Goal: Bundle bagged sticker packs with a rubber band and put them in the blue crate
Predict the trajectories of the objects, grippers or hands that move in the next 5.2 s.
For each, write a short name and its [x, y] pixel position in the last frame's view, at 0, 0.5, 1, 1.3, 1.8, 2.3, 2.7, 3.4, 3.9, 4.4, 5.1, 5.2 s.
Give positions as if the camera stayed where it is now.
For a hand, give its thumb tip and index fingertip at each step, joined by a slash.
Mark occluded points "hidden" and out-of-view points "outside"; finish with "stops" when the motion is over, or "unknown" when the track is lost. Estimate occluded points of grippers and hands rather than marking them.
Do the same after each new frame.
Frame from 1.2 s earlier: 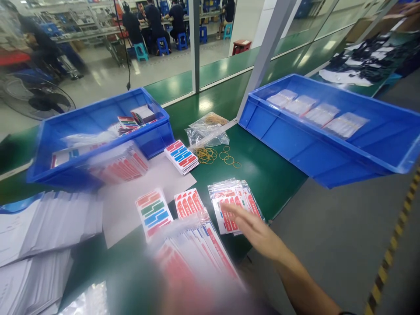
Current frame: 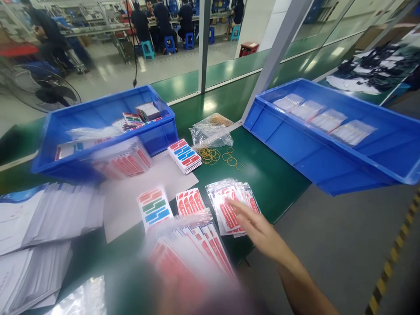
fanned bunch of bagged sticker packs: [189, 255] [187, 259] [186, 264] [188, 263] [186, 264] [185, 268] [184, 265] stops
bagged red sticker pack: hidden hidden hidden hidden hidden hidden hidden hidden hidden hidden [227, 251] [232, 231]
left hand: [177, 275]/[175, 251] [173, 272]/[173, 250] [172, 274]/[176, 256] [175, 275]/[176, 253] [176, 278]/[176, 255] [176, 277]/[177, 257] [178, 274]/[178, 253] [175, 272]/[175, 255] [176, 271]/[175, 254] [178, 270]/[176, 253] [183, 268]/[179, 252] [182, 267]/[178, 251]
right hand: [233, 215]/[230, 208] [244, 199]/[240, 198] [241, 210]/[241, 217] [221, 242]/[213, 239] [228, 223]/[223, 208] [235, 209]/[230, 194] [228, 228]/[217, 218] [234, 212]/[228, 199] [221, 225]/[216, 225] [211, 241]/[219, 253] [228, 222]/[228, 233] [236, 206]/[233, 206]

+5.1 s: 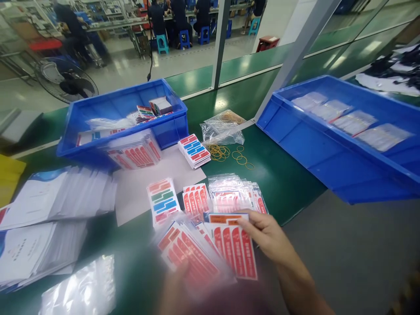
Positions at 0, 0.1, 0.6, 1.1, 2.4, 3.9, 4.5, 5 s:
bagged red sticker pack: [233, 245] [238, 227] hidden hidden hidden hidden hidden hidden
right hand: [235, 217]/[235, 229] [244, 203]/[241, 203] [233, 209]/[223, 204] [223, 225]/[234, 241] [236, 209]/[247, 223] [224, 216]/[219, 208] [223, 217]/[219, 214] [235, 199]/[233, 187]

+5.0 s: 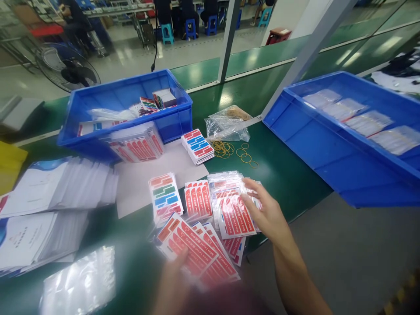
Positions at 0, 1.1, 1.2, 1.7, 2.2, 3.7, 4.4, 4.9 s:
fanned bunch of bagged sticker packs: [197, 252] [85, 150] [111, 137] [147, 142] stops
stack of bagged sticker packs: [236, 206] [236, 206] [236, 206] [254, 196] [264, 193] [269, 209] [292, 201] [316, 191]
left hand: [188, 246]/[189, 237] [103, 156]/[93, 149] [122, 143]/[114, 138] [175, 195]/[172, 181] [253, 257]/[252, 227] [242, 226]/[222, 205] [253, 219]/[235, 188] [264, 231]/[232, 181]
right hand: [240, 198]/[238, 185] [263, 200]/[267, 191] [262, 199]/[266, 190] [264, 198]/[266, 195] [265, 194]/[263, 199] [260, 223]/[260, 214] [267, 227]/[266, 187] [310, 229]/[289, 180]

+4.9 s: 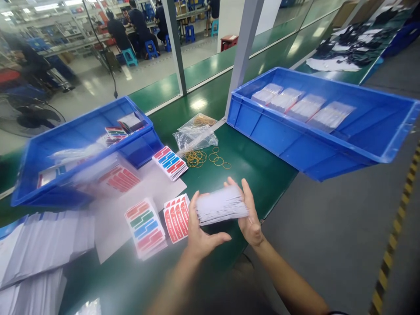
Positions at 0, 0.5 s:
left hand: [228, 238]/[197, 194] [201, 214]/[198, 197]

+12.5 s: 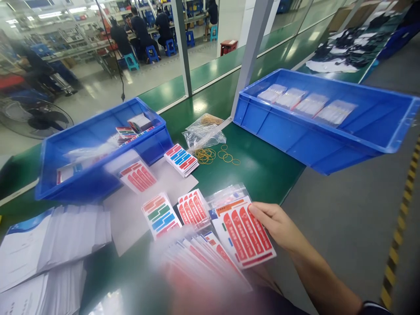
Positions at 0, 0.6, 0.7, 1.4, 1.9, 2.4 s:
bagged red sticker pack: hidden [245, 236] [244, 217] hidden hidden hidden
right hand: [246, 207]/[252, 222] [244, 218]/[236, 221] [249, 205]/[242, 196] [243, 205]/[240, 191] [242, 208]/[239, 209] [233, 222]/[240, 233]

